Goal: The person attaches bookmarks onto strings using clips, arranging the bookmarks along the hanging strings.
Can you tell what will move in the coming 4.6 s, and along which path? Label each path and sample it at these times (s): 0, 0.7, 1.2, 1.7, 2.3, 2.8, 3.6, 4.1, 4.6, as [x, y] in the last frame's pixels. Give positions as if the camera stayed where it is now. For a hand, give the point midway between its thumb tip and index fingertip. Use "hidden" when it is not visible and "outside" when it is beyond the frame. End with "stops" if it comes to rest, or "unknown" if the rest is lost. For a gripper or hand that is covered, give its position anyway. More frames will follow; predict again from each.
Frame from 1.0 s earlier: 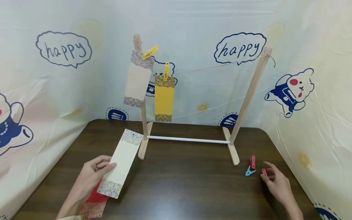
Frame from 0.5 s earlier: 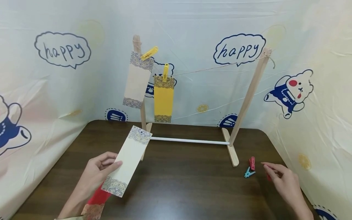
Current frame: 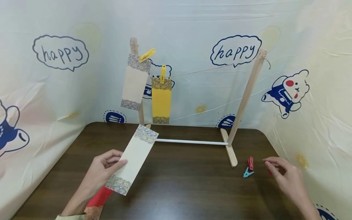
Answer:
cream bookmark with patterned ends: [133, 159] [137, 148] [142, 140] [153, 134] [167, 127] [174, 116] [186, 109] stops
red clothespin: [269, 172] [263, 155] [261, 148] [254, 132] [241, 112] [221, 95] [193, 64] [189, 73] [188, 77]
left hand: [121, 159] [125, 149] [130, 143] [140, 138] [153, 131] [161, 121] [174, 113] stops
right hand: [261, 162] [259, 151] [257, 144] [249, 134] [236, 112] [217, 91] [187, 49] [182, 60] [181, 65]

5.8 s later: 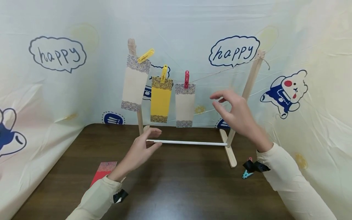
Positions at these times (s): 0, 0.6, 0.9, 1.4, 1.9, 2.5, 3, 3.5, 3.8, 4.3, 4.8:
red bookmark with patterned ends: [102, 175] [102, 175] [102, 175] [102, 175] [100, 188] [100, 189] [102, 186] [100, 183] [100, 175] [108, 173] [110, 174]
red clothespin: [250, 164] [250, 164] [250, 164] [250, 164] [250, 164] [250, 164] [250, 164] [250, 164] [248, 163] [254, 170] [250, 162]
left hand: [156, 137] [138, 151] [129, 160] [125, 164] [105, 169] [98, 177] [97, 184] [95, 173] [94, 166] [99, 164] [101, 165]
right hand: [207, 99] [203, 123] [205, 135] [213, 153] [231, 162] [250, 164] [247, 169] [245, 169] [245, 169] [242, 173] [243, 169]

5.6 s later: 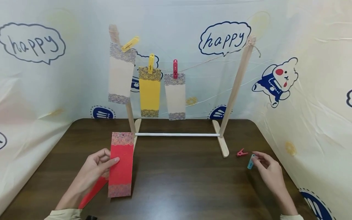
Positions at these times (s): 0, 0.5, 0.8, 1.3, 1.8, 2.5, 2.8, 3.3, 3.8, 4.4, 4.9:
red bookmark with patterned ends: [122, 164] [129, 159] [138, 157] [154, 150] [170, 140] [185, 122] [193, 114] [203, 102] [205, 98] [203, 99] [202, 103]
light blue clothespin: [251, 162] [246, 157] [243, 153] [250, 152] [255, 145] [258, 126] [250, 110] [232, 80] [212, 55] [204, 65] [204, 72]
left hand: [110, 160] [117, 156] [127, 154] [145, 148] [160, 137] [175, 121] [182, 112] [193, 100] [194, 96] [192, 97] [192, 101]
right hand: [248, 155] [245, 154] [243, 152] [249, 152] [256, 145] [258, 124] [250, 107] [231, 72] [209, 45] [199, 56] [198, 65]

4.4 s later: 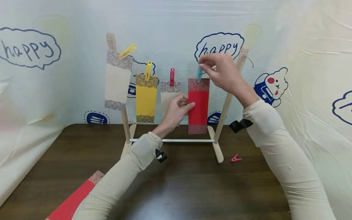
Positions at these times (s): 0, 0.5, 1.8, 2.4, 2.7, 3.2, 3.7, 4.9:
red bookmark with patterned ends: [76, 197] [76, 197] [76, 197] [76, 197] [76, 197] [76, 197] [76, 197] [80, 203]
light blue clothespin: [200, 73] [200, 80] [197, 75] stops
left hand: [188, 103] [188, 107] [158, 136] [143, 145] [135, 150] [121, 157] [110, 163] [83, 184]
right hand: [195, 65] [194, 72] [219, 119] [221, 132] [224, 137] [229, 144] [233, 151] [237, 164]

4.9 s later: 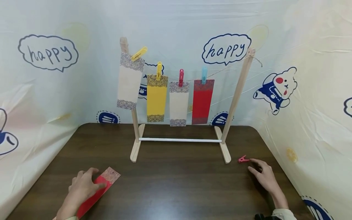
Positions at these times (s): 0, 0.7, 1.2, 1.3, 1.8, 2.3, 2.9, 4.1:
red bookmark with patterned ends: [96, 193] [98, 194] [104, 192] [105, 192] [112, 190] [133, 174] [158, 166] [197, 134]
red clothespin: [243, 159] [244, 161] [244, 161] [245, 162] [248, 160] [254, 156] [261, 151] [264, 120]
left hand: [96, 179] [98, 183] [106, 178] [107, 176] [112, 169] [124, 155] [141, 152] [182, 130]
right hand: [245, 164] [243, 166] [242, 166] [243, 166] [246, 161] [254, 152] [258, 148] [264, 122]

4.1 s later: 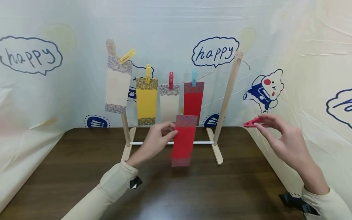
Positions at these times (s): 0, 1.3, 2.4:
red bookmark with patterned ends: [184, 140] [219, 110] [225, 92]
red clothespin: [252, 123] [238, 76] [224, 60]
left hand: [173, 133] [206, 100] [210, 85]
right hand: [253, 123] [237, 73] [219, 52]

